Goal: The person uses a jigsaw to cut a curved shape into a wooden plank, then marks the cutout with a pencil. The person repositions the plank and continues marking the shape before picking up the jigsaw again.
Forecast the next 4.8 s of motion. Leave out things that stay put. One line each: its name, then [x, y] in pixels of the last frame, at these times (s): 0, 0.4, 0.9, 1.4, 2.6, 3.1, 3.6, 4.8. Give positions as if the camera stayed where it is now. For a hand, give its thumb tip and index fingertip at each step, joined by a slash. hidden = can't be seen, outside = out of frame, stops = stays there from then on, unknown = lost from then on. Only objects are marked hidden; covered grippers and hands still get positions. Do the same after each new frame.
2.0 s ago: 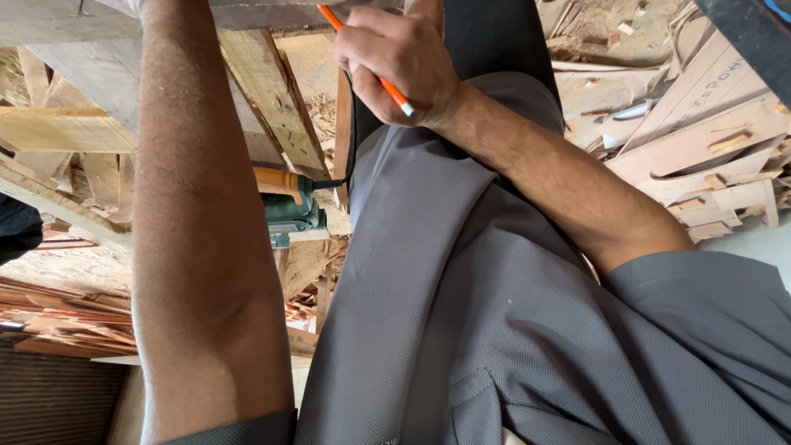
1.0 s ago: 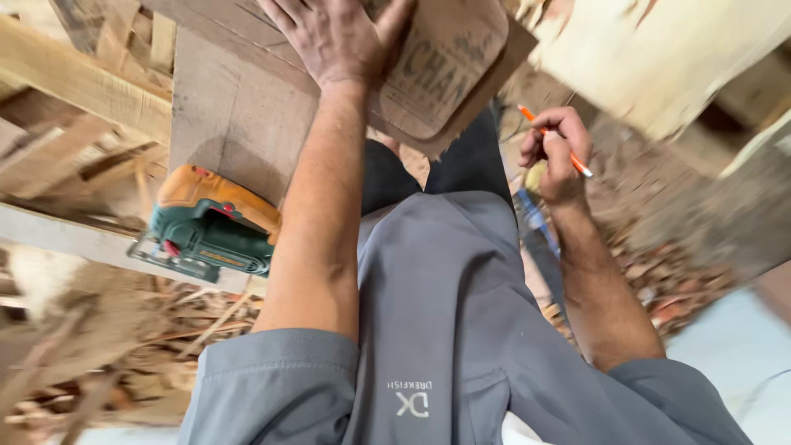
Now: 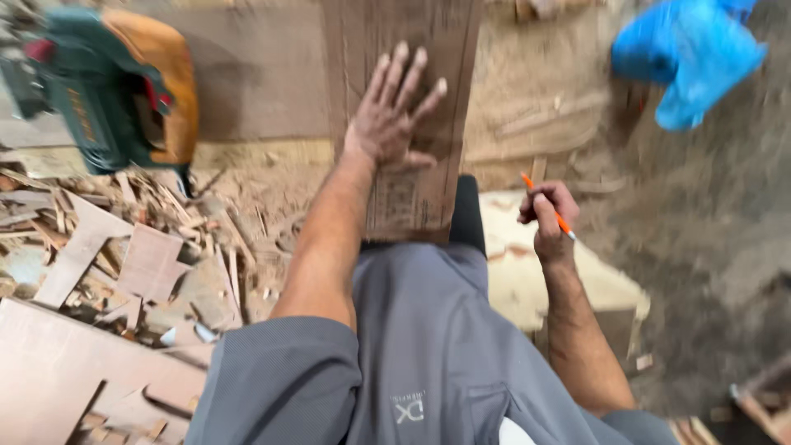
orange pencil: [548, 206] [560, 104] outside hidden [377, 6] [375, 1] [335, 27] [340, 57]
long printed plywood template piece: [414, 49] outside outside outside outside outside outside outside
short printed plywood template piece: [405, 185] [408, 160] [415, 151] [422, 135] [411, 165] [400, 160] stops
left hand: [437, 164]/[444, 83] [427, 158]/[436, 75] [431, 166]/[443, 83] [447, 147]/[459, 66] [455, 126]/[398, 148] [411, 38]/[389, 146] [406, 26]/[387, 138] [404, 21]/[387, 134]
right hand: [542, 199]/[533, 196] [549, 98]/[542, 100] [423, 13]/outside unknown

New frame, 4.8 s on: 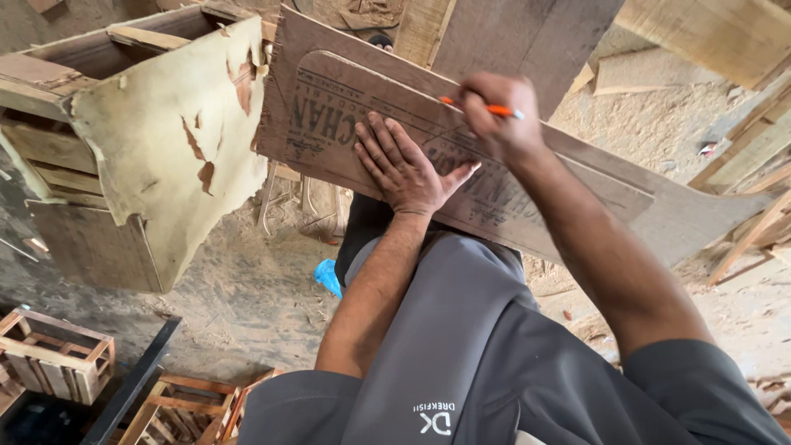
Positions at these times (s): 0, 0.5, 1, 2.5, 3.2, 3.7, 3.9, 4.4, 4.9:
orange pencil: [482, 106] [579, 152] [505, 124] [627, 191] [656, 209] [624, 240] [612, 234] [597, 232] [565, 293]
long printed plywood template piece: [525, 192] [525, 193] [518, 190] [487, 191] [480, 189] [468, 183] [463, 177] [454, 173] [448, 168]
short printed plywood template piece: [352, 117] [352, 115] [347, 117] [321, 123] [313, 120] [310, 119] [302, 114] [298, 109] [297, 97]
left hand: [475, 161]/[389, 120] [475, 160]/[388, 120] [465, 158]/[381, 120] [438, 156]/[362, 120] [427, 153]/[353, 120] [415, 147]/[343, 112] [408, 142]/[340, 108] [400, 136]/[328, 97] [389, 126]/[322, 89]
right hand: [476, 92]/[462, 102] [566, 137]/[545, 142] [506, 110]/[489, 119] [623, 182]/[600, 181] [657, 201]/[636, 196] [632, 230]/[622, 217] [620, 226]/[611, 213] [603, 224]/[595, 211] [567, 277]/[559, 271]

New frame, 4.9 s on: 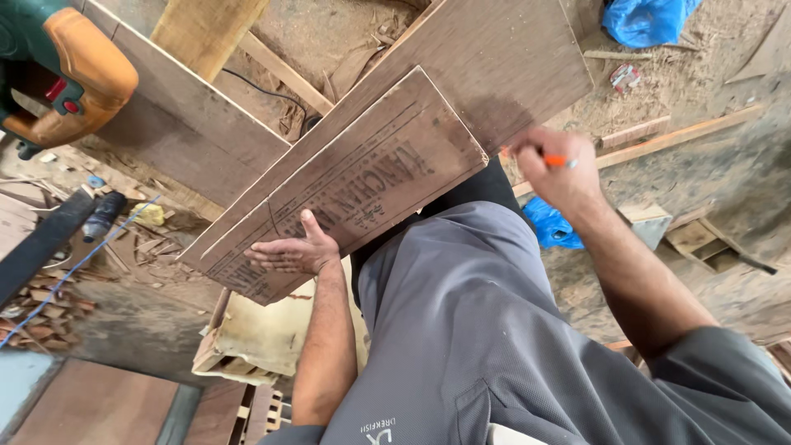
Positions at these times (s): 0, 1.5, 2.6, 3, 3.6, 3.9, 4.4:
orange pencil: [544, 158] [547, 206] [538, 243] [563, 195] [509, 63] stops
long printed plywood template piece: [377, 167] [369, 153] [376, 152] [349, 196] [370, 142] [379, 126] [372, 145]
short printed plywood template piece: [247, 257] [247, 250] [255, 241] [286, 240] [265, 218] [266, 221] [285, 281]
left hand: [305, 203]/[242, 245] [294, 199]/[237, 242] [302, 172]/[242, 222] [251, 234]/[205, 270] [249, 263]/[236, 270] [250, 253]/[247, 252] [277, 324]/[278, 319]
right hand: [524, 146]/[513, 148] [532, 195]/[527, 200] [517, 234]/[522, 242] [552, 172]/[541, 175] [491, 60]/[500, 46] [487, 66]/[504, 35] [485, 67]/[503, 37]

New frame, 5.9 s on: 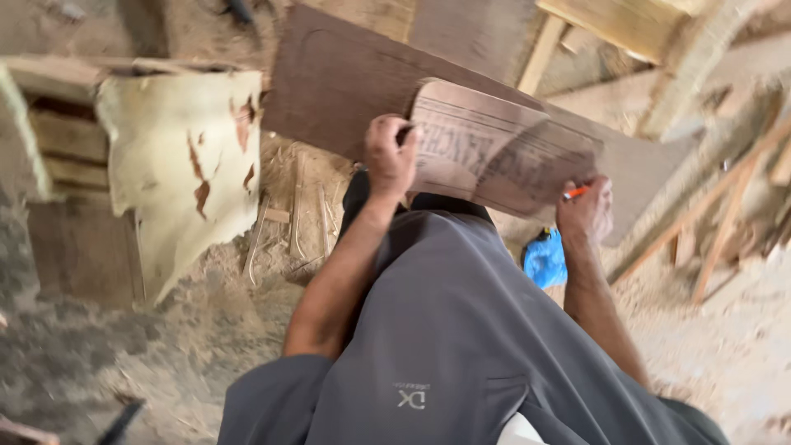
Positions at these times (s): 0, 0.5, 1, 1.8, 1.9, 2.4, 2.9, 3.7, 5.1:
orange pencil: [581, 190] [609, 204] [618, 260] [524, 306] [504, 305] [455, 310] [526, 282] [462, 227] [457, 219]
long printed plywood template piece: [550, 173] [492, 155] [492, 155] [492, 155] [492, 155] [498, 170] [483, 163] [494, 165] [496, 163]
short printed plywood template piece: [470, 142] [211, 140] [54, 240] [47, 233] [57, 235] hidden hidden hidden hidden
left hand: [417, 128]/[407, 128] [176, 183]/[175, 189] [39, 282]/[38, 287] [57, 216]/outside [103, 172]/[52, 171] [426, 190]/[463, 133] [421, 196]/[460, 143] [428, 199]/[461, 141] [470, 142]/[482, 93]
right hand: [570, 184]/[590, 183] [600, 199]/[617, 198] [615, 241]/[628, 244] [517, 291]/[523, 295] [499, 290]/[503, 295] [460, 293]/[462, 298] [525, 273]/[527, 275] [469, 215]/[459, 214] [464, 205]/[441, 218]

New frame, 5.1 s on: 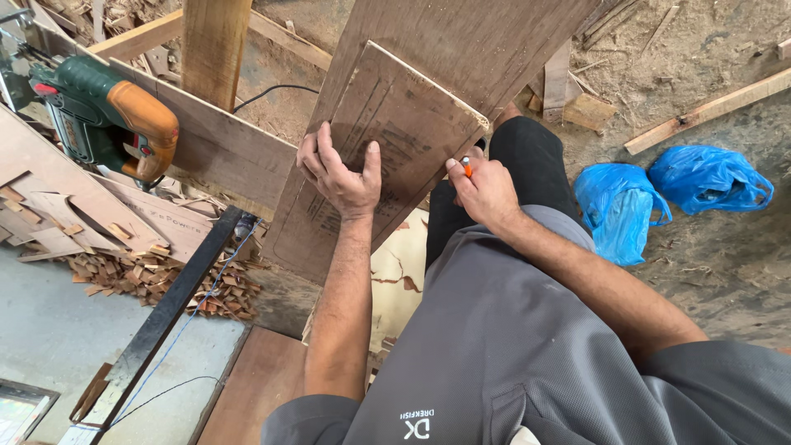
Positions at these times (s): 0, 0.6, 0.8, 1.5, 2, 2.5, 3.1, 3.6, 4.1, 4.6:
orange pencil: [468, 169] [467, 171] [466, 170] [466, 171] [465, 172] [470, 171] [480, 166] [538, 155] [552, 142] [544, 146]
long printed plywood template piece: [393, 138] [393, 139] [394, 139] [394, 136] [393, 137] [398, 134] [404, 134] [431, 128] [446, 119] [443, 120]
left hand: [376, 142]/[325, 124] [376, 144]/[325, 127] [377, 144]/[326, 127] [377, 144]/[327, 124] [376, 144]/[326, 123] [378, 143]/[330, 123] [387, 139]/[333, 119] [426, 224]/[348, 207] [430, 219]/[355, 206] [430, 219]/[356, 206]
right hand: [451, 161]/[459, 186] [450, 162]/[459, 190] [452, 161]/[459, 189] [452, 161]/[453, 188] [450, 161]/[455, 190] [454, 160]/[457, 191] [463, 156]/[468, 192] [516, 127]/[517, 158] [530, 115]/[530, 138] [522, 119]/[521, 145]

